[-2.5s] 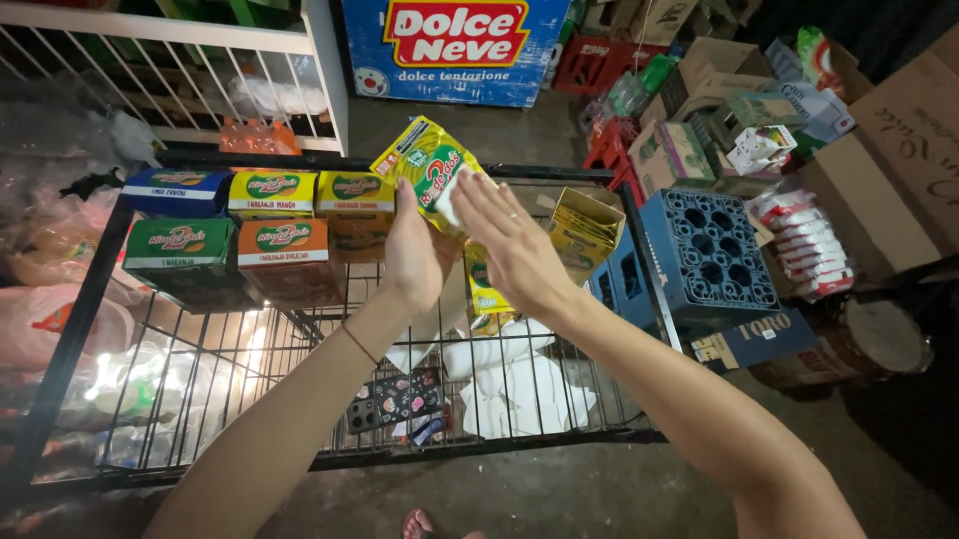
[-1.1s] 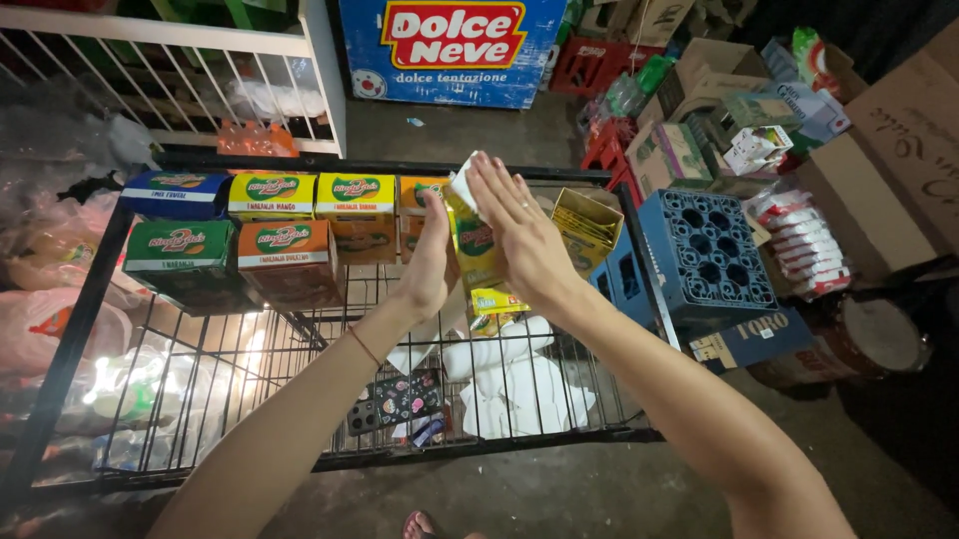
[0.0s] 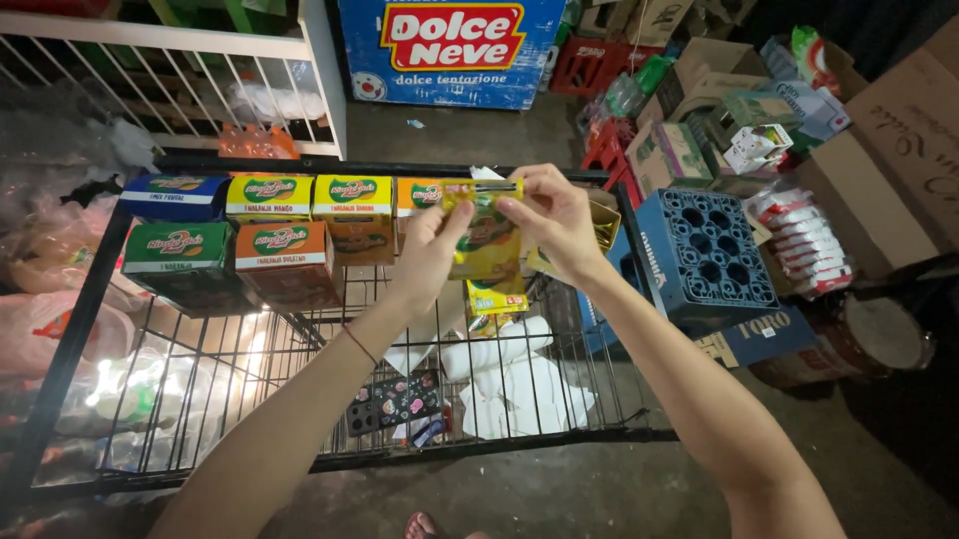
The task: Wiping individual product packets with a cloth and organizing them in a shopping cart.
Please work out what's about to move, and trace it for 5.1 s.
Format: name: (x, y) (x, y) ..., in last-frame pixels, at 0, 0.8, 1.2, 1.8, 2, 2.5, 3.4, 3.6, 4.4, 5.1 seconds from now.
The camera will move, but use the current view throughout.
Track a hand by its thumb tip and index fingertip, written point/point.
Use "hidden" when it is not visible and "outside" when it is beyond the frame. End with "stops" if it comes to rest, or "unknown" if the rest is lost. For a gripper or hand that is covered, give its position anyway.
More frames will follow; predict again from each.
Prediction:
yellow drink powder packet: (484, 228) (548, 194) (598, 190) hidden hidden hidden hidden hidden hidden hidden
yellow drink powder packet: (496, 290) (496, 290) (496, 290) (496, 290) (496, 290) (496, 290) (512, 258) (526, 218) (512, 158) (502, 214)
white wiping cloth: (485, 175) (473, 206) (485, 214) (483, 216) (479, 218) (501, 201) (536, 162) (535, 161) (544, 146) (534, 146)
left hand: (486, 202)/(482, 211) (485, 213)/(482, 197) (482, 217)/(485, 195) (478, 217)/(483, 196) (473, 218)/(482, 198) (482, 246)/(486, 201) (498, 281)/(499, 275) (492, 222)/(499, 222) (490, 196)/(479, 177) (518, 219)/(506, 224)
right hand: (494, 203)/(505, 203) (547, 199)/(552, 184) (605, 190)/(604, 174) (526, 211)/(577, 247) (521, 211)/(574, 240) (518, 214)/(511, 208) (536, 170)/(528, 160) (544, 168)/(528, 161) (544, 178)/(536, 172) (520, 196)/(535, 163)

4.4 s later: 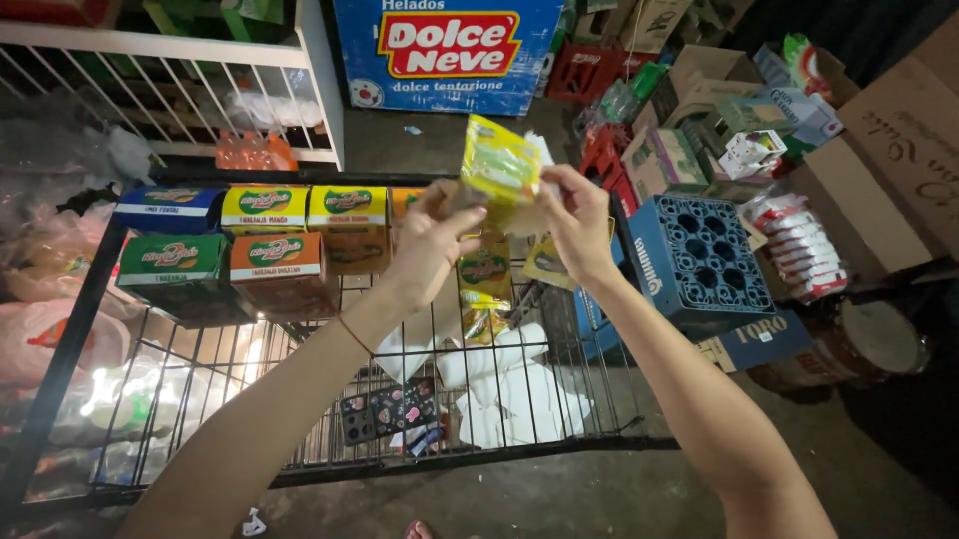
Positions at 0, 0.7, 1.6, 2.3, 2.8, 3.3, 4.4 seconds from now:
yellow drink powder packet: (499, 174) (498, 226) (419, 165) (438, 170) (454, 182) (447, 190) (472, 200)
white wiping cloth: (536, 156) (527, 156) (432, 226) (435, 220) (438, 211) (458, 191) (484, 191)
left hand: (484, 206)/(472, 187) (511, 228)/(500, 233) (401, 178)/(429, 167) (386, 178)/(426, 186) (404, 180)/(444, 176) (400, 182)/(444, 167) (425, 186)/(468, 148)
right hand: (537, 188)/(529, 181) (514, 206)/(528, 173) (462, 246)/(426, 227) (458, 254)/(424, 222) (470, 248)/(428, 211) (490, 228)/(457, 181) (464, 245)/(462, 193)

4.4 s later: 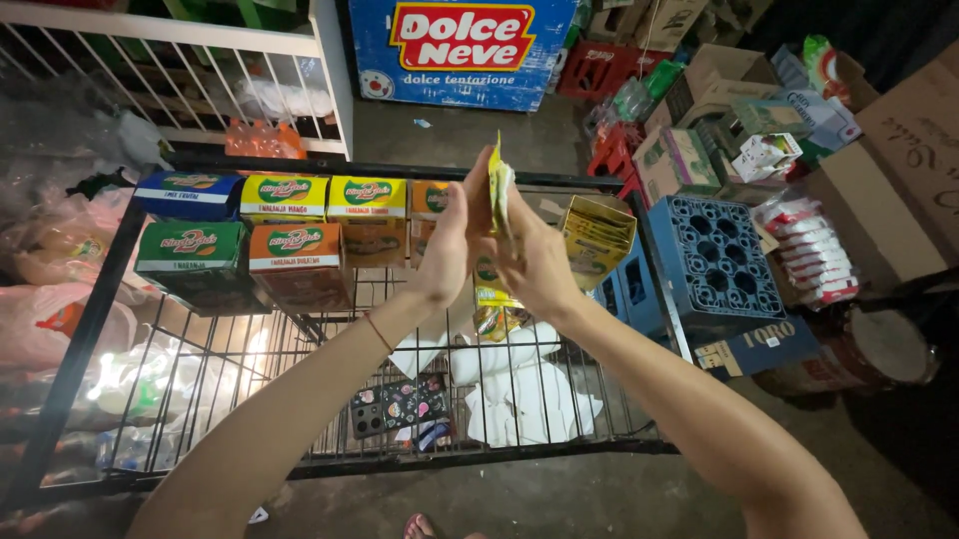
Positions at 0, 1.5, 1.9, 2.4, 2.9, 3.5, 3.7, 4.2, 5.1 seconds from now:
yellow drink powder packet: (499, 195) (436, 154) (438, 157) (476, 172) (495, 192) (496, 216) (496, 216) (507, 231) (621, 177)
white wiping cloth: (506, 186) (473, 217) (474, 214) (463, 211) (463, 204) (521, 159) (554, 162) (519, 180) (492, 203)
left hand: (453, 179)/(494, 141) (412, 154)/(441, 154) (416, 154)/(444, 150) (431, 172)/(485, 168) (429, 177)/(494, 173) (499, 200)/(466, 200) (502, 189)/(476, 204) (542, 210)/(512, 236) (508, 207)/(507, 181)
right hand: (484, 240)/(484, 188) (487, 247)/(450, 212) (487, 247)/(455, 211) (485, 242)/(454, 205) (481, 245)/(447, 207) (541, 200)/(523, 151) (573, 172)/(588, 137) (523, 201)/(532, 194) (629, 174)/(626, 164)

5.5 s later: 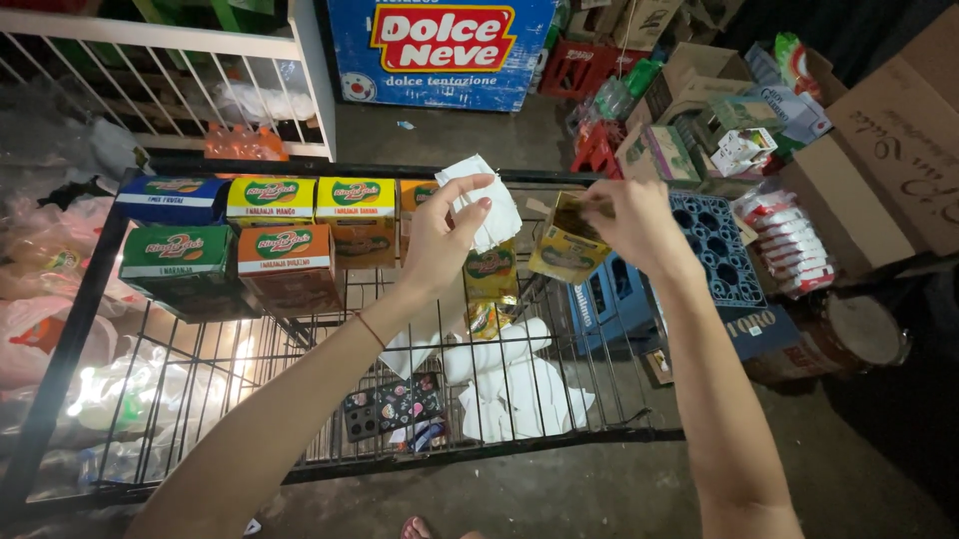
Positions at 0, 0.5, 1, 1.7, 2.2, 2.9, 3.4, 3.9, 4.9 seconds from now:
yellow drink powder packet: (490, 271) (490, 271) (490, 271) (490, 259) (514, 246) (461, 178) (503, 183) (451, 185) (424, 177)
white wiping cloth: (481, 201) (484, 204) (488, 206) (544, 163) (564, 159) (515, 188) (547, 180) (535, 178) (490, 188)
left hand: (488, 201)/(494, 176) (489, 199)/(495, 176) (483, 215)/(493, 201) (529, 336)/(497, 315) (498, 270)/(518, 259) (466, 175)/(411, 151) (503, 208)/(476, 170) (474, 180)/(457, 175) (401, 162)/(437, 152)
right hand: (583, 210)/(584, 208) (531, 219)/(575, 255) (507, 223)/(524, 217) (562, 173)/(550, 154) (567, 165)/(563, 156) (500, 204)/(504, 216) (523, 185)/(515, 190) (531, 182)/(567, 126) (500, 221)/(469, 188)

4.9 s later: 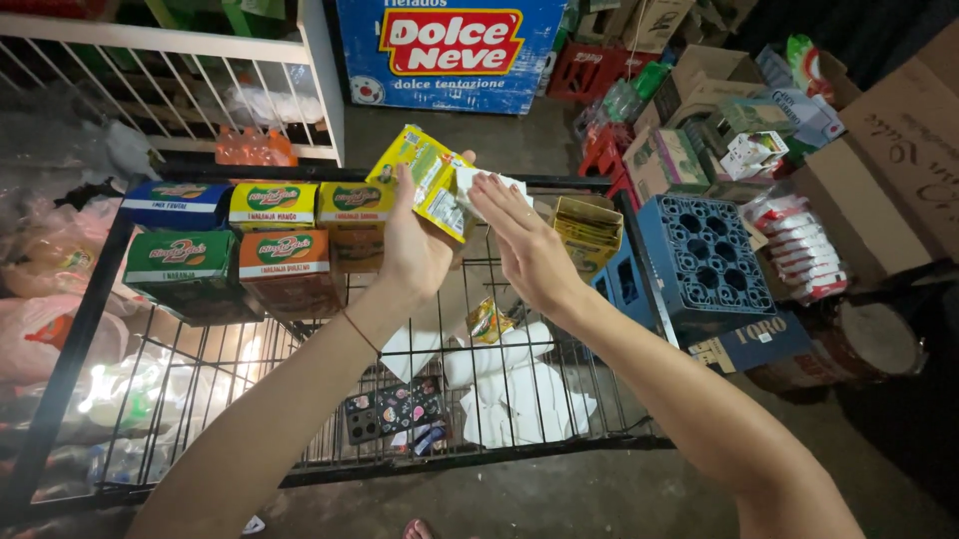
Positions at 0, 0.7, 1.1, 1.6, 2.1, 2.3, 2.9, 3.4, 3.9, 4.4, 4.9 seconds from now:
yellow drink powder packet: (424, 181) (449, 182) (489, 196) (472, 202) (464, 174) (472, 170) (470, 200) (426, 163) (436, 171) (457, 183) (493, 197)
white wiping cloth: (491, 192) (497, 190) (483, 209) (499, 173) (482, 181) (489, 177) (533, 198) (476, 211) (499, 196) (500, 186) (479, 201)
left hand: (402, 165)/(439, 155) (400, 167)/(452, 161) (412, 179)/(506, 182) (435, 176)/(499, 162) (413, 187)/(485, 165) (434, 176)/(484, 148) (480, 193)/(472, 191) (398, 159)/(434, 159) (412, 170)/(449, 161) (405, 170)/(470, 157) (433, 191)/(506, 192)
right hand: (502, 225)/(470, 192) (492, 228)/(462, 192) (482, 253)/(439, 220) (506, 222)/(494, 163) (458, 252)/(483, 176) (499, 223)/(491, 180) (502, 201)/(513, 189) (471, 245)/(439, 218) (494, 226)/(468, 192) (496, 224)/(471, 184) (482, 244)/(439, 210)

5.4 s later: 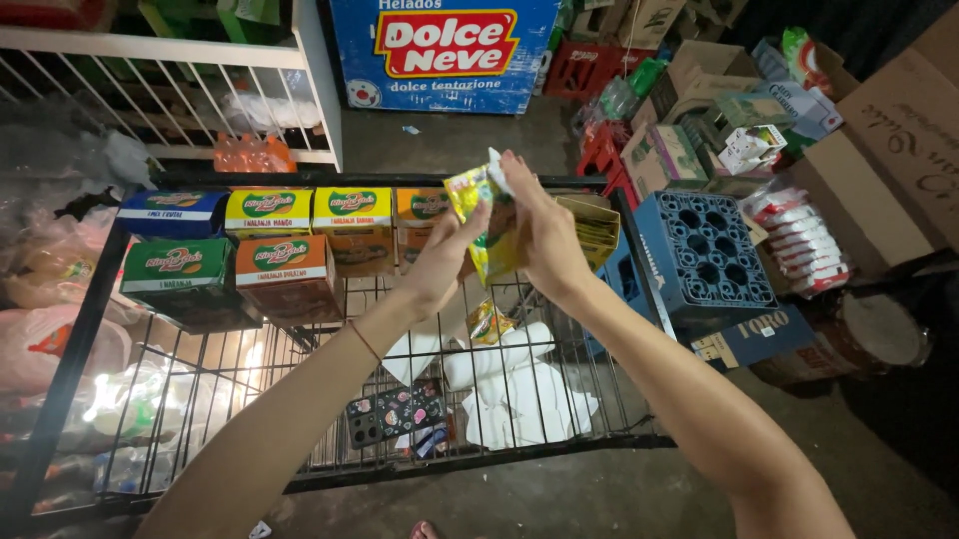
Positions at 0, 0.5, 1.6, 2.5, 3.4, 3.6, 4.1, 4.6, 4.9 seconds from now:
yellow drink powder packet: (479, 220) (435, 179) (603, 183) (578, 211) hidden hidden hidden hidden hidden
white wiping cloth: (499, 174) (487, 328) (504, 347) stops
yellow cardboard packet box: (592, 235) (592, 235) (592, 235) (592, 235) (558, 243) (559, 242) (551, 262) (566, 264) (564, 271)
left hand: (504, 196)/(497, 194) (447, 150)/(399, 146) (521, 266)/(523, 226) (514, 318)/(516, 319) (520, 321)/(527, 322) (517, 323)/(526, 324) (517, 315)/(523, 267) (515, 324)/(550, 283) (518, 322)/(548, 285)
right hand: (516, 222)/(502, 163) (481, 323)/(472, 303) (609, 187)/(601, 164) (603, 211)/(585, 198) (539, 274)/(562, 243) (547, 271)/(564, 238) (523, 284)/(531, 256) (575, 187)/(581, 174) (566, 283)/(562, 258)

